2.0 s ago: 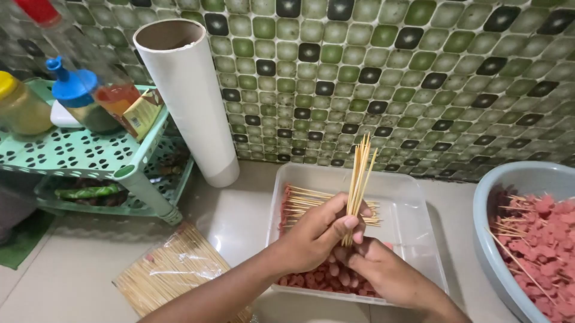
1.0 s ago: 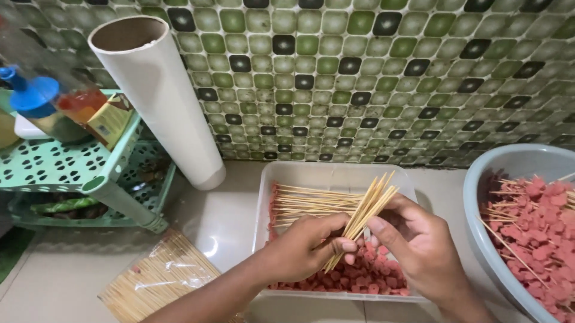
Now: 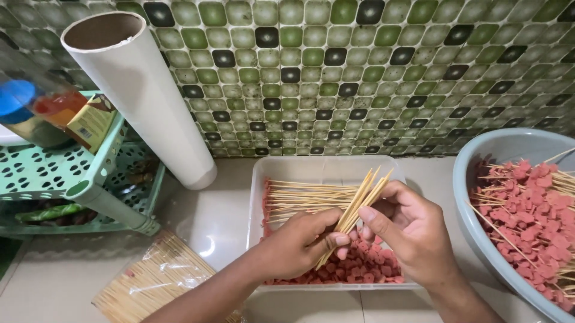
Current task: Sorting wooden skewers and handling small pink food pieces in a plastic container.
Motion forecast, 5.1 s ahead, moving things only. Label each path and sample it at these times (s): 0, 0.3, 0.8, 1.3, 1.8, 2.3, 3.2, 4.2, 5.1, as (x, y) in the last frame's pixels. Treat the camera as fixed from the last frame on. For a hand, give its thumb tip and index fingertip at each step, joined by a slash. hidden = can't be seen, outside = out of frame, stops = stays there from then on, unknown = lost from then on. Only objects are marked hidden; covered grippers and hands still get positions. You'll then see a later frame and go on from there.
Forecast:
bunch of wooden skewers: (352, 217) (353, 217) (355, 213) (355, 212) (353, 212) (354, 213) (352, 215) (302, 173) (308, 178)
single wooden skewer: hidden hidden hidden hidden hidden hidden (365, 209) (430, 220) hidden
left hand: (348, 234)/(351, 240) (349, 235)/(350, 241) (348, 232)/(348, 242) (347, 231)/(347, 240) (345, 231)/(338, 244) (344, 233)/(339, 236) (343, 233)/(353, 233) (303, 177)/(315, 190) (313, 190)/(323, 206)
right hand: (363, 212)/(362, 203) (364, 212)/(361, 204) (368, 209)/(362, 201) (374, 206)/(363, 200) (370, 208)/(392, 198) (370, 207)/(375, 205) (378, 206)/(372, 201) (453, 254)/(466, 254) (313, 259)/(303, 252)

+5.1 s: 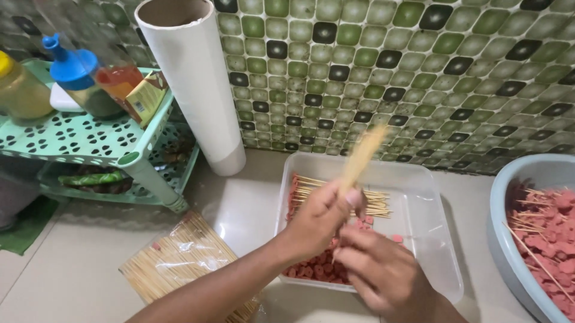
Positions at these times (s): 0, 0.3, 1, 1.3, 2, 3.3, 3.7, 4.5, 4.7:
bunch of wooden skewers: (350, 181) (323, 170) (396, 194) (430, 204) (413, 206) (385, 202) (383, 205) (378, 204) (377, 206)
left hand: (357, 194)/(361, 211) (332, 176)/(342, 188) (438, 214)/(443, 221) (476, 236)/(474, 243) (443, 241)/(451, 258) (386, 181)/(392, 142) (382, 181)/(388, 147) (380, 187)/(376, 144) (379, 185)/(382, 158)
right hand: (347, 263)/(338, 255) (387, 221)/(378, 194) (431, 220)/(400, 212) (462, 233)/(422, 212) (394, 251)/(376, 253) (380, 234)/(369, 248) (380, 235)/(369, 248) (385, 232)/(371, 252) (384, 232)/(371, 252)

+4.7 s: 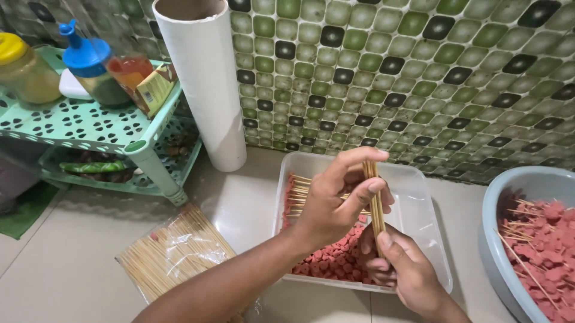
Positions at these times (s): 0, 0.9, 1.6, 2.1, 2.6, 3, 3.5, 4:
bunch of wooden skewers: (376, 206) (384, 214) (385, 214) (385, 210) (386, 211) (384, 212) (383, 209) (369, 212)
left hand: (380, 184)/(384, 158) (393, 197)/(402, 171) (341, 219)/(354, 218) (302, 221)/(300, 227) (300, 227)/(296, 235) (300, 224)/(294, 232) (339, 240)/(341, 234) (324, 182)/(332, 177)
right hand: (381, 233)/(366, 253) (383, 238)/(366, 241) (382, 224)/(368, 231) (380, 225)/(368, 231) (380, 226)/(366, 231) (379, 227)/(368, 233) (380, 220)/(368, 222) (367, 224)/(356, 218)

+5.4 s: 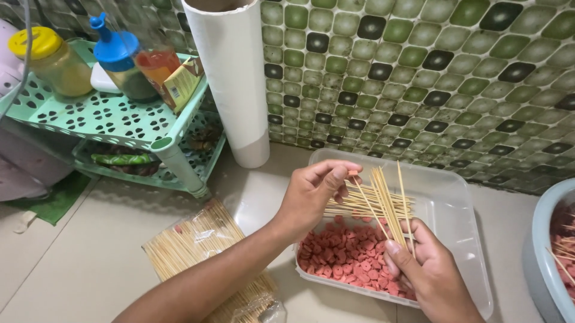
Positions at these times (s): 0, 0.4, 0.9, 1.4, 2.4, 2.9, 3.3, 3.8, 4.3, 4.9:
bunch of wooden skewers: (393, 224) (393, 225) (394, 225) (392, 226) (382, 222) (375, 179) (371, 180) (369, 178) (378, 173) (386, 234)
left hand: (345, 170)/(359, 171) (352, 177)/(363, 173) (348, 175)/(362, 168) (350, 178)/(354, 178) (388, 317)/(381, 297) (388, 313)/(384, 293) (388, 312)/(381, 292) (386, 311)/(382, 289) (358, 250)/(364, 244) (368, 270)/(364, 270)
right hand: (387, 242)/(378, 228) (389, 243)/(382, 231) (389, 241)/(382, 228) (389, 243)/(384, 241) (381, 236)/(385, 232) (372, 187)/(385, 193) (372, 191)/(378, 194) (403, 214)/(377, 187) (379, 187)/(376, 186) (394, 251)/(383, 234)

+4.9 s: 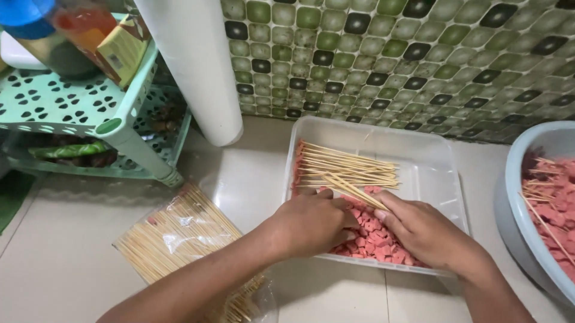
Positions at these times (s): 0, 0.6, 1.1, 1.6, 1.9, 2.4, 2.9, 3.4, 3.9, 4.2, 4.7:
bunch of wooden skewers: (370, 199) (365, 205) (374, 189) (405, 180) (404, 182) (404, 181) (404, 181) (406, 183) (405, 181) (410, 176) (393, 176)
single wooden skewer: hidden hidden hidden hidden hidden (391, 178) (392, 178) (396, 181) (392, 180) (389, 178) (378, 184)
small pink food slice: hidden hidden hidden (358, 153) (347, 141) (352, 150) (356, 152) (354, 156) (352, 157) (350, 153) (338, 166)
left hand: (356, 237)/(351, 236) (340, 234)/(353, 235) (349, 240)/(350, 230) (356, 165)/(363, 151) (343, 149)/(353, 137) (351, 156)/(358, 145) (355, 160)/(361, 147) (353, 159)/(357, 143) (351, 154)/(350, 157) (341, 156)/(342, 156) (378, 246)/(364, 236)
right hand: (379, 215)/(367, 199) (378, 220)/(365, 206) (383, 208)/(376, 188) (401, 196)/(397, 181) (398, 198)/(398, 186) (401, 198)/(400, 185) (400, 198)/(397, 186) (399, 199)/(397, 187) (401, 195)/(395, 189) (408, 190)/(398, 187) (395, 192)/(392, 193)

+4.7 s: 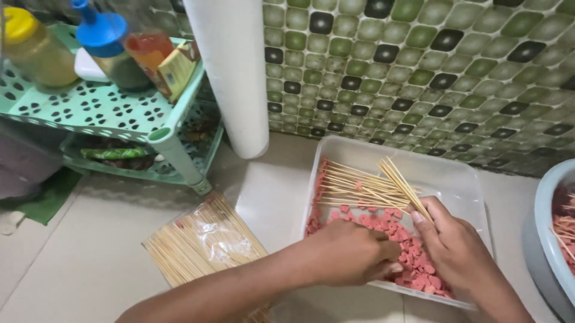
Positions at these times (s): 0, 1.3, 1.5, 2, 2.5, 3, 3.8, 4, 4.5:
bunch of wooden skewers: (414, 199) (366, 166) (366, 166) (368, 164) (369, 159) (402, 208) (392, 244) (393, 243) (405, 223)
left hand: (397, 268)/(382, 257) (396, 266)/(372, 261) (396, 266)/(372, 262) (396, 265)/(375, 263) (395, 262)/(380, 261) (353, 240)/(372, 234) (357, 260)/(369, 267) (357, 260)/(367, 270) (374, 253)/(371, 256)
right hand: (416, 216)/(412, 216) (368, 175)/(373, 177) (369, 174)/(372, 176) (382, 172)/(370, 165) (379, 169)/(379, 166) (408, 228)/(404, 221) (406, 265)/(409, 263) (405, 263)/(401, 257) (411, 239)/(397, 228)

